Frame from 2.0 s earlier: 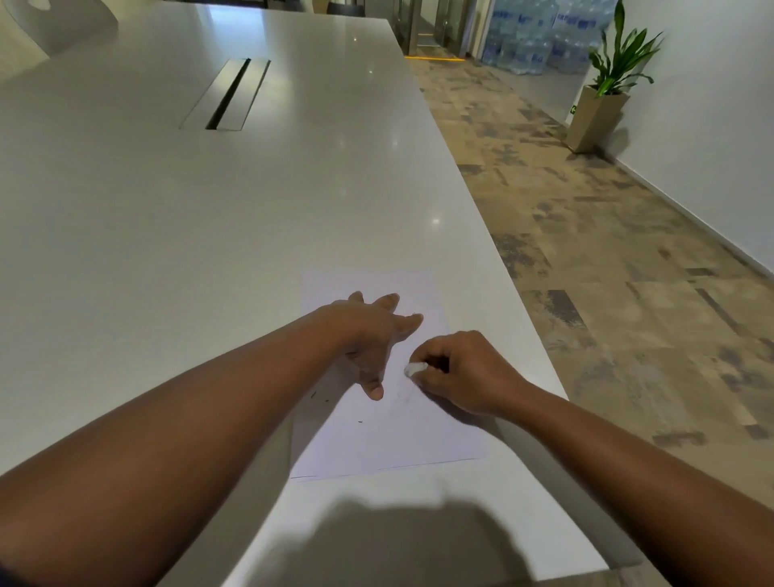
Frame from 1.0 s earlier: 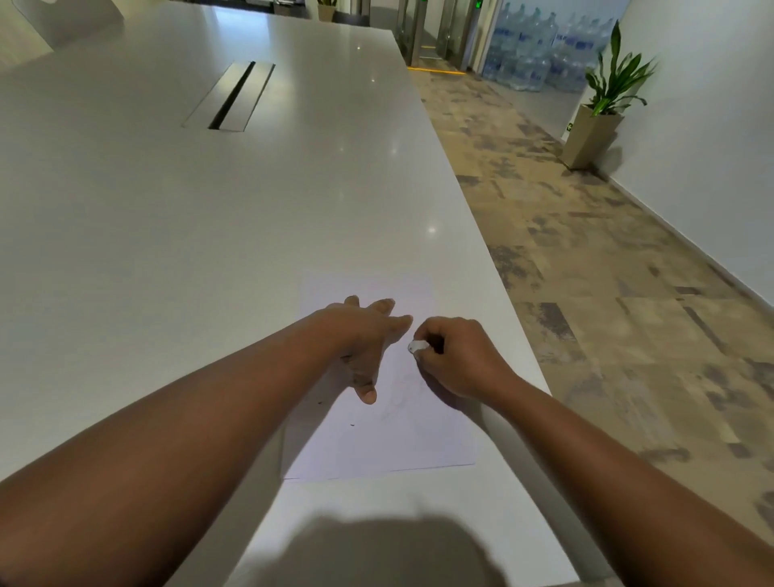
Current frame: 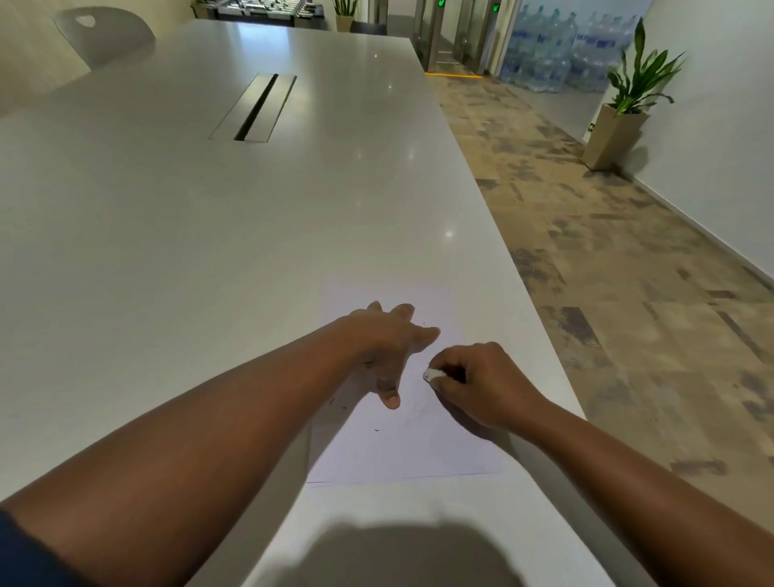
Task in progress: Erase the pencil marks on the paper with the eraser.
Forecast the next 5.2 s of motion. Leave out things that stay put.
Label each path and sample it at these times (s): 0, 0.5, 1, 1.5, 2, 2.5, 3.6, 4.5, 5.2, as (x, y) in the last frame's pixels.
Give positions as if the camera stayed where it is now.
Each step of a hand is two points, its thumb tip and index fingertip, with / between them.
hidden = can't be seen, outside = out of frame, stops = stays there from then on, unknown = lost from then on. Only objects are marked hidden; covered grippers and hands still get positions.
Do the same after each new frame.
small white eraser: (433, 375) (431, 376) (437, 395) (431, 402) (417, 414) (451, 381) (448, 398) (438, 380) (437, 411)
right hand: (431, 373)/(434, 384) (432, 374)/(447, 394) (434, 395)/(444, 412) (427, 401)/(433, 417) (413, 414)/(421, 429) (449, 382)/(451, 390) (445, 396)/(445, 401) (435, 375)/(436, 382) (432, 407)/(434, 418)

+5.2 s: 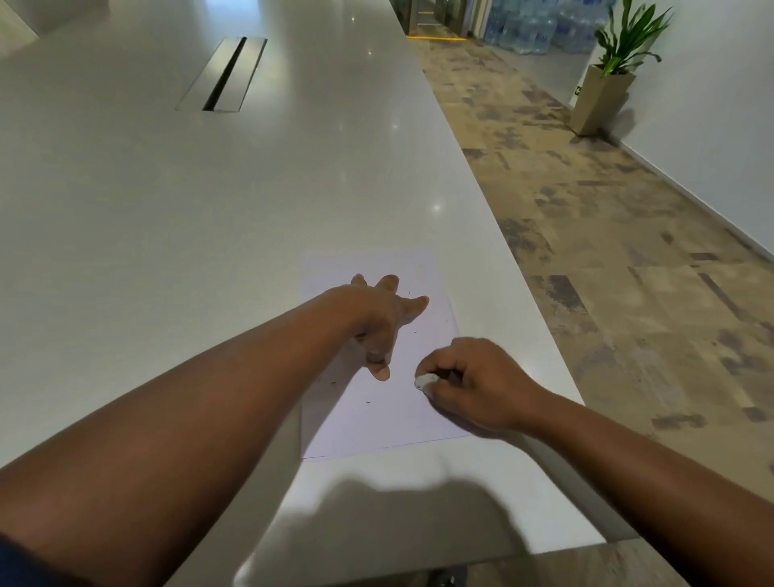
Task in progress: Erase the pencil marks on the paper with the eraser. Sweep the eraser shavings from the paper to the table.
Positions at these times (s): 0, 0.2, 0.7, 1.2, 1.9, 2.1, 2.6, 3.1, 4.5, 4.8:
small white eraser: (426, 380) (434, 349) (424, 322) (409, 338) (403, 317) (402, 315) (398, 319) (400, 312) (471, 260) (474, 264)
left hand: (374, 378)/(421, 293) (374, 375)/(422, 294) (377, 375)/(422, 296) (378, 381)/(398, 305) (386, 317)/(380, 326) (370, 314)/(383, 325) (391, 319)/(377, 331) (390, 308)/(396, 319) (300, 289)/(325, 285) (301, 292)/(318, 285)
right hand: (421, 376)/(424, 386) (432, 345)/(440, 362) (423, 319)/(421, 329) (409, 333)/(407, 342) (410, 311)/(406, 334) (411, 308)/(403, 328) (409, 313)/(406, 344) (409, 310)/(401, 321) (476, 258)/(470, 271) (476, 261)/(475, 283)

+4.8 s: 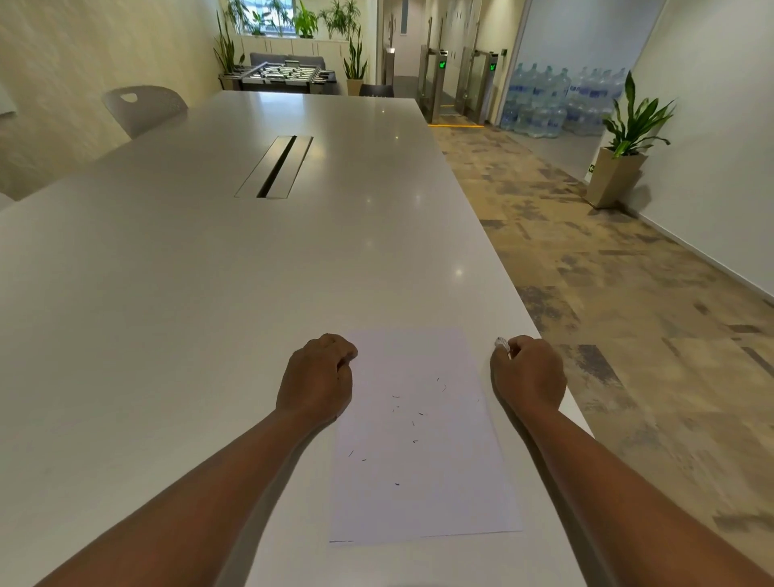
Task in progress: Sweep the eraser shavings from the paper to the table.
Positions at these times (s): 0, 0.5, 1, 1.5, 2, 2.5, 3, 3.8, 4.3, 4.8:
dark eraser shavings: (406, 420) (406, 420) (406, 420) (406, 420) (367, 464) (366, 464) (390, 431) (365, 464) (364, 464) (388, 419)
left hand: (336, 367)/(352, 360) (339, 363)/(353, 347) (339, 371)/(347, 347) (340, 379)/(347, 351) (341, 383)/(353, 356) (341, 382)/(353, 355) (337, 382)/(350, 356) stops
right hand: (504, 341)/(503, 363) (463, 370)/(463, 358) (457, 383)/(459, 369) (437, 385)/(441, 354) (403, 393)/(441, 359) (387, 389)/(424, 351) (413, 394)/(445, 354) (383, 384)/(416, 348) (386, 401)/(422, 355) (410, 396)/(441, 353)

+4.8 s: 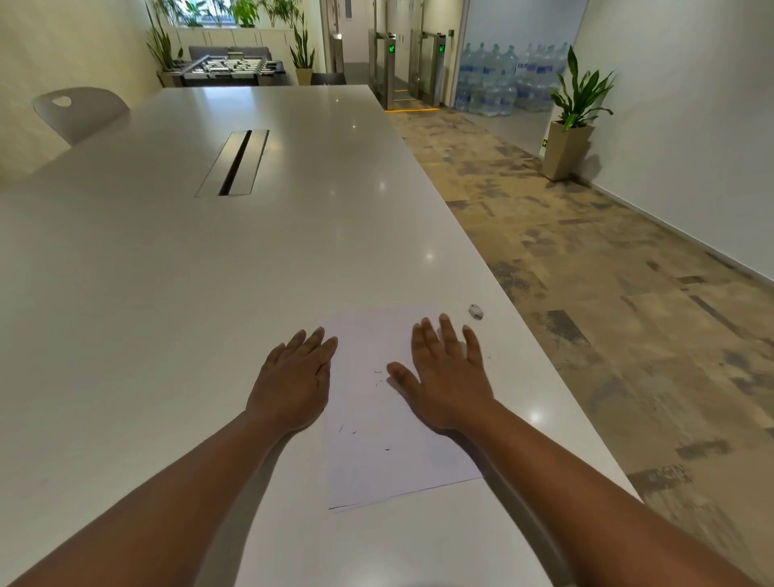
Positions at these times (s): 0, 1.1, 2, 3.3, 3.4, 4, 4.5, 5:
dark eraser shavings: (377, 390) (381, 425) (358, 410) (352, 430) (483, 373) stops
right hand: (395, 365)/(420, 324) (405, 378)/(438, 335) (370, 401)/(389, 352) (360, 387)/(381, 344) (324, 405)/(339, 360) (386, 376)/(391, 338) (429, 369)/(440, 335) (372, 393)/(386, 350)

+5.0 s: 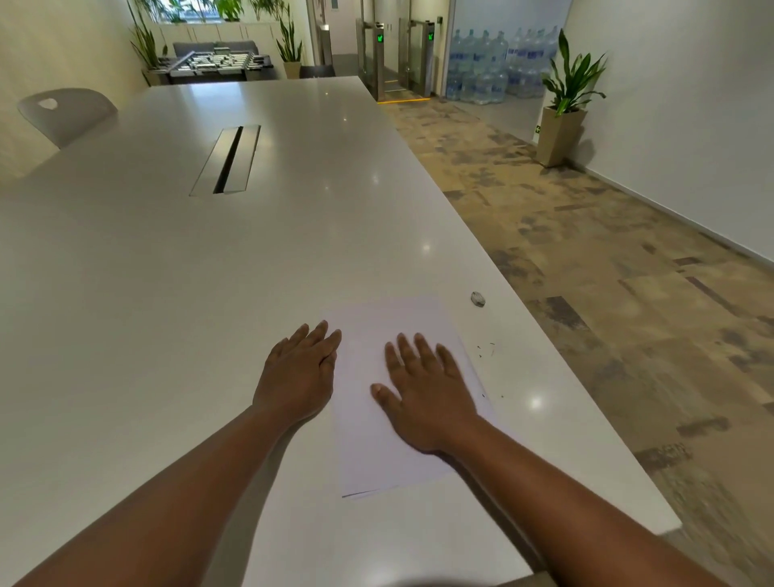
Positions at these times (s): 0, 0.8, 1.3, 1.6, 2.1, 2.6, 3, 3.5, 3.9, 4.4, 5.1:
sheet of white paper: (399, 389) (399, 389) (399, 389) (399, 389) (399, 389) (399, 389) (399, 389) (399, 389) (399, 389) (358, 398) (363, 398)
dark eraser shavings: (486, 355) (486, 355) (486, 355) (486, 355) (486, 355) (516, 392) hidden hidden hidden (495, 369) hidden
left hand: (326, 352)/(335, 330) (326, 353)/(336, 331) (326, 354)/(337, 331) (326, 353)/(336, 330) (326, 353)/(337, 331) (326, 353)/(336, 330) (325, 355)/(336, 332) (325, 355)/(336, 331) (321, 354)/(333, 332) (304, 355)/(305, 346) (403, 355)/(410, 336)
right hand: (379, 384)/(391, 340) (413, 378)/(425, 335) (397, 363)/(408, 320) (358, 375)/(375, 334) (374, 380)/(393, 331) (412, 357)/(445, 314) (430, 352)/(470, 319) (426, 357)/(456, 320) (421, 353)/(441, 332) (387, 367)/(411, 327) (417, 373)/(441, 325)

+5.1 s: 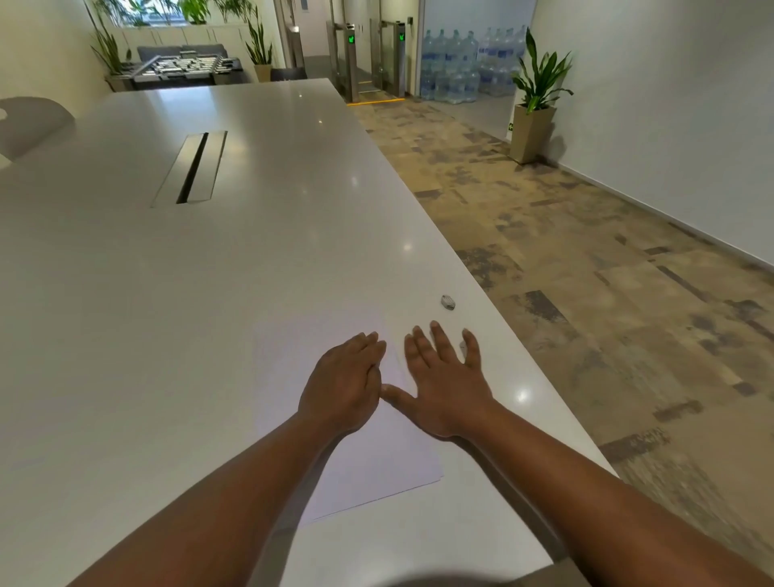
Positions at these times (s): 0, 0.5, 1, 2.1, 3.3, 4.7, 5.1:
right hand: (386, 382)/(410, 331) (420, 340)/(427, 309) (465, 333)/(455, 340) (478, 357)/(461, 363) (475, 401)/(495, 383) (474, 361)/(455, 356) (471, 371)/(459, 373)

